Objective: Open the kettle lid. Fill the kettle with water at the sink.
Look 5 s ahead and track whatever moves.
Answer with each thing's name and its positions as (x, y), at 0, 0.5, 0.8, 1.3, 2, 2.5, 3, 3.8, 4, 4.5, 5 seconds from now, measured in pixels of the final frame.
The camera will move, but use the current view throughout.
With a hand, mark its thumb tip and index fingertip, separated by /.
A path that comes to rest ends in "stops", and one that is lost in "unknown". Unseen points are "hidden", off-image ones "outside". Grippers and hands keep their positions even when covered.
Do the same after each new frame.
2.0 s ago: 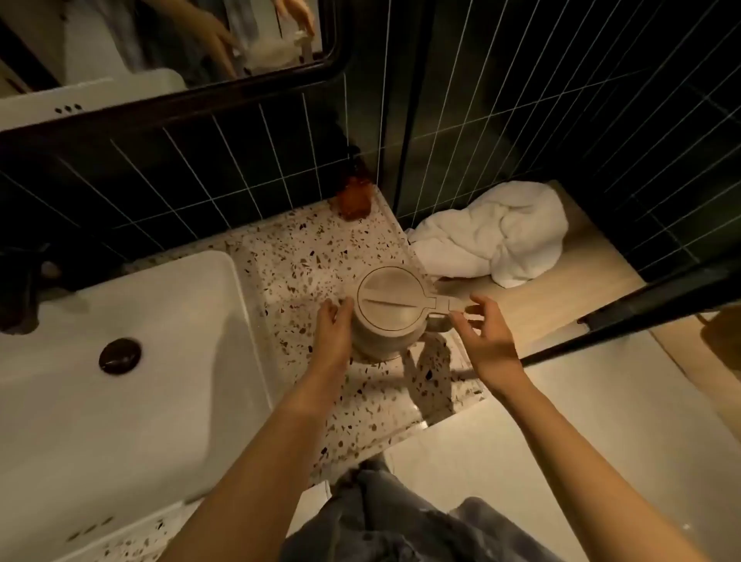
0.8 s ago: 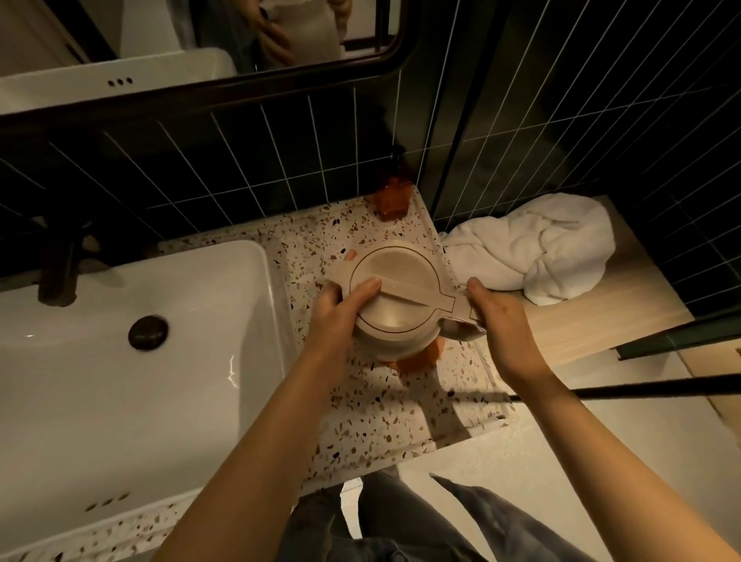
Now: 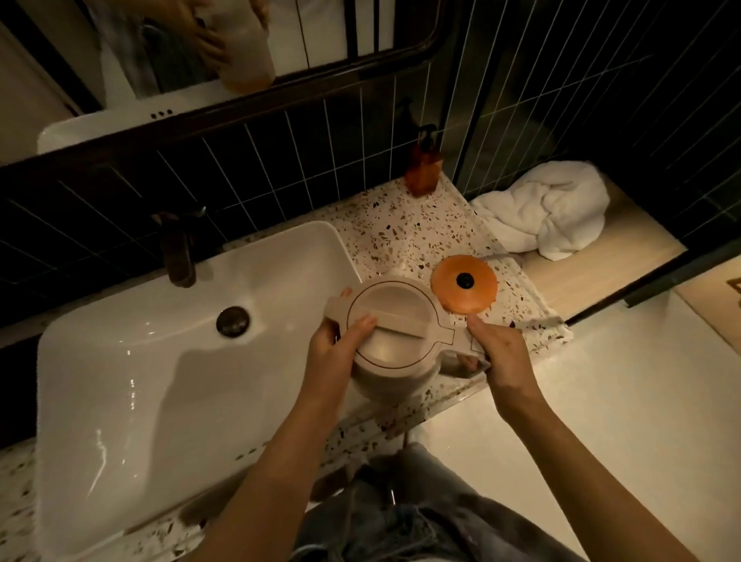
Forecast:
beige electric kettle with hinged lid: (394, 337) (388, 340) (386, 341) (378, 340) (380, 333) (373, 334) (376, 339) (246, 330) (238, 346) (211, 324) (207, 313)
left hand: (374, 319)/(354, 292) (370, 319)/(353, 296) (360, 320)/(359, 306) (350, 312)/(319, 286) (390, 297)/(376, 268) (452, 290)/(434, 254) (329, 313)/(326, 300) (195, 324)/(210, 310) (185, 322)/(196, 315) (172, 285)/(184, 292) (168, 292)/(174, 298)
right hand: (471, 315)/(466, 358) (454, 338)/(465, 366) (459, 345)/(466, 374) (454, 344)/(464, 368) (445, 334)/(450, 363) (445, 329)/(448, 362) (455, 325)/(447, 358) (289, 290)/(306, 320) (268, 294)/(279, 318) (241, 275)/(244, 295) (242, 274)/(246, 291)

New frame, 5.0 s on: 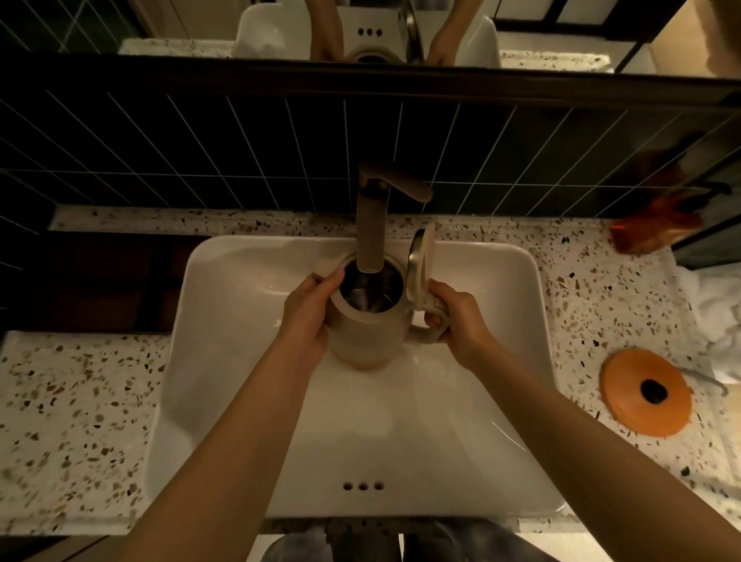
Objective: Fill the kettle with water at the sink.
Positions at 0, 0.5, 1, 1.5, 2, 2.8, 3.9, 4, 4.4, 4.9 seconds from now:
left hand: (347, 272)/(347, 280) (344, 276)/(337, 276) (392, 215)/(415, 171) (409, 180)/(412, 148) (340, 241)/(310, 210) (333, 267)/(349, 274) stops

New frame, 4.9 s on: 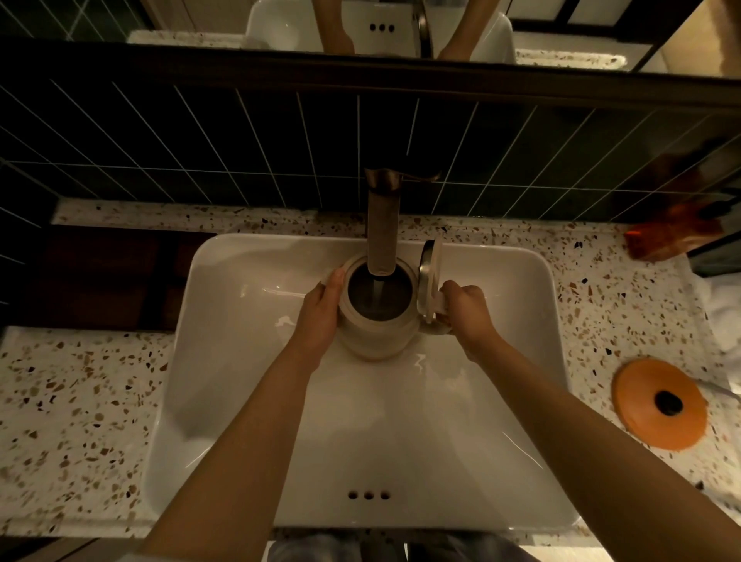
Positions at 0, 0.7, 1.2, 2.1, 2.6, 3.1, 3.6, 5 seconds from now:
beige electric kettle with hinged lid: (380, 305) (380, 305) (380, 305) (382, 305) (382, 307) (382, 309) (380, 306) (576, 447)
left hand: (341, 268)/(357, 273) (342, 269)/(356, 275) (341, 271)/(353, 273) (352, 231)/(350, 201) (406, 225)/(427, 173) (413, 221)/(438, 193) (322, 276)/(332, 278) (518, 407)/(521, 381)
right hand: (445, 290)/(444, 305) (445, 289)/(444, 304) (446, 289)/(446, 305) (449, 285)/(447, 299) (449, 286)/(448, 300) (448, 284)/(441, 296) (449, 284)/(446, 299) (738, 500)/(644, 485)

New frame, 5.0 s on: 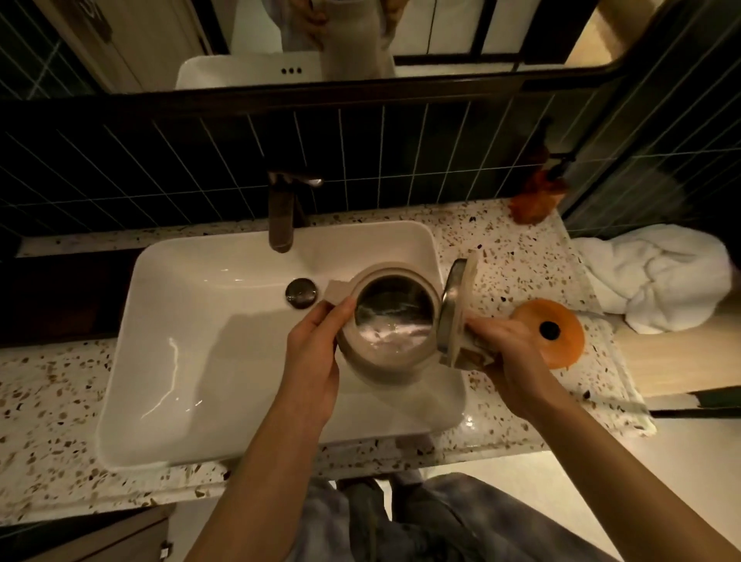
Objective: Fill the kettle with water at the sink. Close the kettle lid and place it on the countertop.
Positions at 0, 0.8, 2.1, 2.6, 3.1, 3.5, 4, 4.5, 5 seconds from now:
beige electric kettle with hinged lid: (391, 322) (475, 371) (494, 380) (484, 377) (486, 377) (575, 370) (636, 342) (598, 312) (596, 315)
left hand: (350, 303)/(357, 288) (441, 348)/(441, 334) (488, 368)/(474, 319) (473, 372)/(422, 317) (475, 374)/(441, 328) (560, 373)/(535, 343) (638, 335)/(590, 319) (600, 310)/(562, 292) (589, 311)/(548, 296)
right hand: (468, 321)/(451, 347) (568, 361)/(529, 388) (552, 369)/(530, 399) (558, 368)/(540, 399) (554, 372)/(539, 399) (665, 361)/(630, 389) (692, 321)/(694, 339) (651, 296)/(637, 318) (649, 300)/(646, 329)

